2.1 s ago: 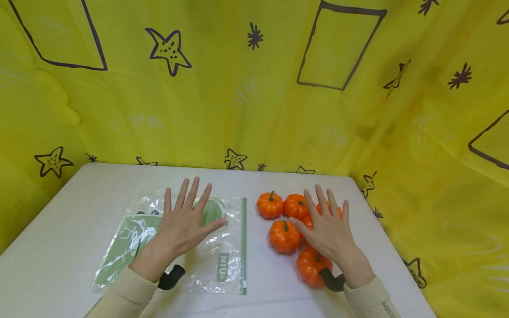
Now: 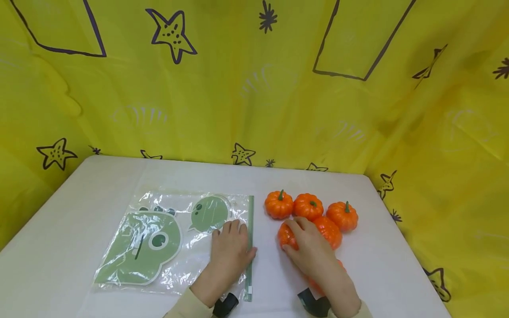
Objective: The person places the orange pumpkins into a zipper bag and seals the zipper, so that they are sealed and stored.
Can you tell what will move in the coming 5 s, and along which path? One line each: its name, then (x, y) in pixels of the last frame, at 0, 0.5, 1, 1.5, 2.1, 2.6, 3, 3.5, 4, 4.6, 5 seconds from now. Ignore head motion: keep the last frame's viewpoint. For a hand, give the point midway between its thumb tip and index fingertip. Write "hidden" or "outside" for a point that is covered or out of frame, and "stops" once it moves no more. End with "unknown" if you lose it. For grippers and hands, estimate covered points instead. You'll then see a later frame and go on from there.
clear zipper bag with green dinosaur print: (179, 244) (179, 242) (183, 241) (185, 236) (190, 222) (192, 218) (192, 231) (193, 228) (186, 230) (187, 244) (191, 241)
small orange pumpkin: (291, 235) (290, 235) (270, 225) (265, 231) (258, 230) (255, 230) (256, 227) (257, 222) (248, 229) (242, 221) (241, 218)
left hand: (252, 241) (243, 238) (247, 234) (251, 229) (245, 222) (239, 218) (246, 226) (252, 227) (245, 225) (253, 225) (255, 225)
right hand: (287, 236) (286, 238) (268, 228) (262, 233) (257, 231) (253, 236) (257, 230) (258, 230) (254, 240) (255, 238) (259, 237)

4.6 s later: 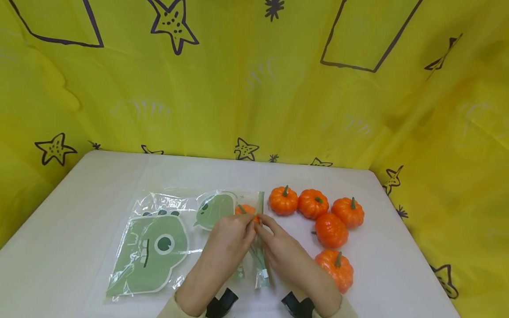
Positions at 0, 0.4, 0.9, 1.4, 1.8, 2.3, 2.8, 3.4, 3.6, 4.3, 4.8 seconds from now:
clear zipper bag with green dinosaur print: (191, 242) (195, 239) (194, 234) (194, 231) stops
small orange pumpkin: (247, 218) (246, 218) hidden hidden hidden hidden hidden hidden hidden (208, 218) (208, 218)
small orange pumpkin: (334, 270) (334, 270) (334, 270) (334, 270) (329, 270) (313, 246) (290, 235) (282, 230) (273, 229) (260, 228) (252, 227)
small orange pumpkin: (331, 231) (331, 231) (331, 231) (331, 231) (331, 231) (321, 213) stops
left hand: (258, 223) (260, 222) (253, 214) (254, 215) (253, 215) (253, 218) (252, 214) (256, 221) stops
right hand: (259, 235) (263, 234) (292, 226) (325, 230) (324, 247) (311, 230) (287, 231) (282, 230) (274, 229) (264, 235) (263, 243)

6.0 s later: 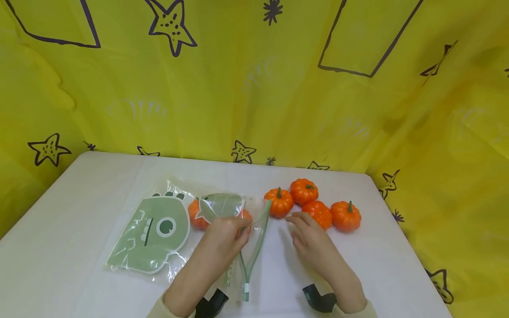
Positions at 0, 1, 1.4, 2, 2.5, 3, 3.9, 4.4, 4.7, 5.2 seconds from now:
small orange pumpkin: (317, 216) (321, 219) (320, 218) (315, 218) (302, 225) (309, 233) (284, 236) (263, 239) (258, 245) (255, 239)
right hand: (294, 228) (316, 222) (315, 220) (311, 220) (306, 223) (313, 229) (284, 236) (264, 239) (265, 244) (261, 235)

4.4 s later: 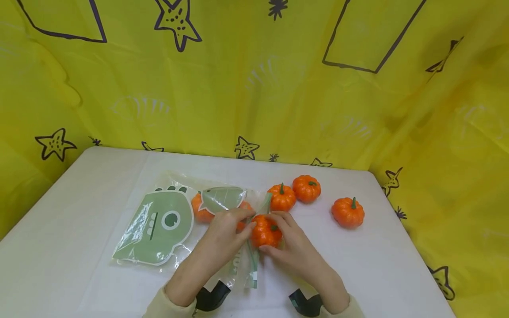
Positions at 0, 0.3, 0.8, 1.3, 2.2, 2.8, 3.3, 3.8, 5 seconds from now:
clear zipper bag with green dinosaur print: (193, 227) (192, 225) (194, 222) (195, 222) (195, 217) (196, 215) (195, 219) (193, 216) (197, 213)
small orange pumpkin: (266, 232) (259, 237) (256, 230) (252, 230) (233, 226) (221, 223) (222, 230) stops
left hand: (258, 219) (261, 221) (262, 222) (260, 220) (258, 221) (260, 216) (260, 216) (255, 210) (236, 183)
right hand: (266, 234) (267, 238) (264, 230) (264, 234) (255, 245) (255, 245) (257, 246) (266, 231) (265, 210)

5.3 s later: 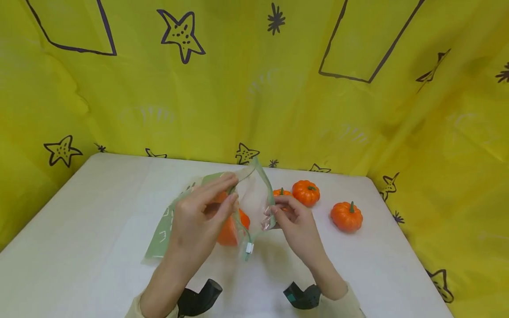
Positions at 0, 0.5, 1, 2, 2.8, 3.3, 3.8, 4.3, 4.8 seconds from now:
clear zipper bag with green dinosaur print: (211, 216) (213, 214) (222, 210) (196, 222) stops
small orange pumpkin: (281, 199) (281, 199) (281, 199) (281, 199) (282, 201) (282, 203) (283, 208) (283, 215) (277, 216)
left hand: (242, 189) (239, 186) (223, 160) (254, 198) (256, 207) stops
right hand: (273, 206) (272, 209) (261, 201) (249, 221) (289, 206) (284, 203) (284, 207) (280, 213) (275, 220)

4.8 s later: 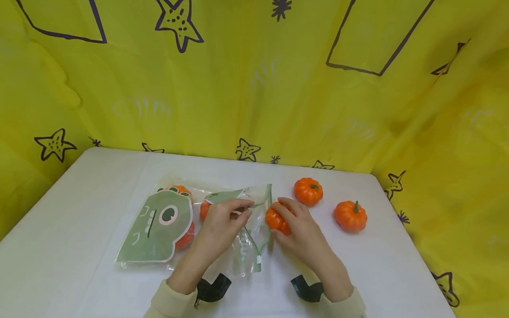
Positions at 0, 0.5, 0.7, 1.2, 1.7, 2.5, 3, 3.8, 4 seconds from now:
clear zipper bag with green dinosaur print: (196, 225) (195, 222) (190, 219) (194, 215) (192, 217) (191, 213) (187, 213) (191, 213) (191, 216)
small orange pumpkin: (278, 218) (266, 232) (263, 226) (258, 233) (256, 233) (243, 235) (229, 233) (208, 229) (208, 228)
left hand: (257, 209) (253, 201) (248, 194) (261, 205) (261, 208) (262, 210) (256, 220) (262, 211) (258, 213)
right hand: (276, 221) (262, 234) (257, 229) (254, 231) (263, 230) (260, 243) (253, 244) (249, 245) (255, 240)

